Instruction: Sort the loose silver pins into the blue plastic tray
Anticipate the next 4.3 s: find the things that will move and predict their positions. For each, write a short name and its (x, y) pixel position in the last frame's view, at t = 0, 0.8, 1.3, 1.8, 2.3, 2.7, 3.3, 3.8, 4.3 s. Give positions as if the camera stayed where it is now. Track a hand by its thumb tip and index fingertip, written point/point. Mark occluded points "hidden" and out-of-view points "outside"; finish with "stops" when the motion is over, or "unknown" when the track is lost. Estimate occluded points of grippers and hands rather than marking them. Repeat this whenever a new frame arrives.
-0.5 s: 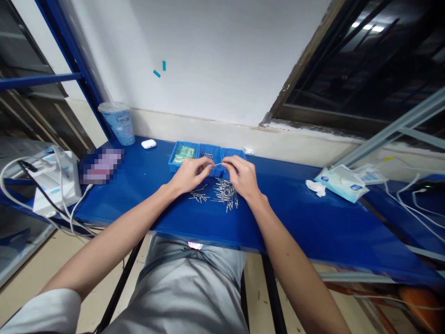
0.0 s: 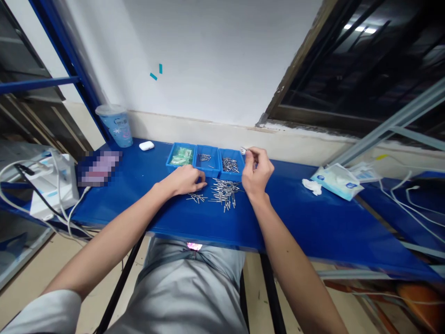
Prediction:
silver pin: hidden hidden hidden (203, 153) (205, 156) (207, 163) (211, 164) (206, 163) (206, 164)
left hand: (205, 184)/(203, 183) (204, 184)/(204, 184) (205, 185)/(204, 184) (203, 183)/(203, 184) (208, 174)/(207, 175) (207, 167)/(206, 167) (210, 166)/(205, 173) (204, 166)/(202, 172) (204, 167)/(199, 176)
right hand: (248, 151)/(242, 152) (237, 166)/(235, 168) (238, 162)/(237, 164) (206, 152)/(204, 155) (207, 155)/(207, 162) (208, 164)/(208, 172) (214, 161)/(211, 165) (210, 164)/(206, 164) (209, 162)/(208, 169)

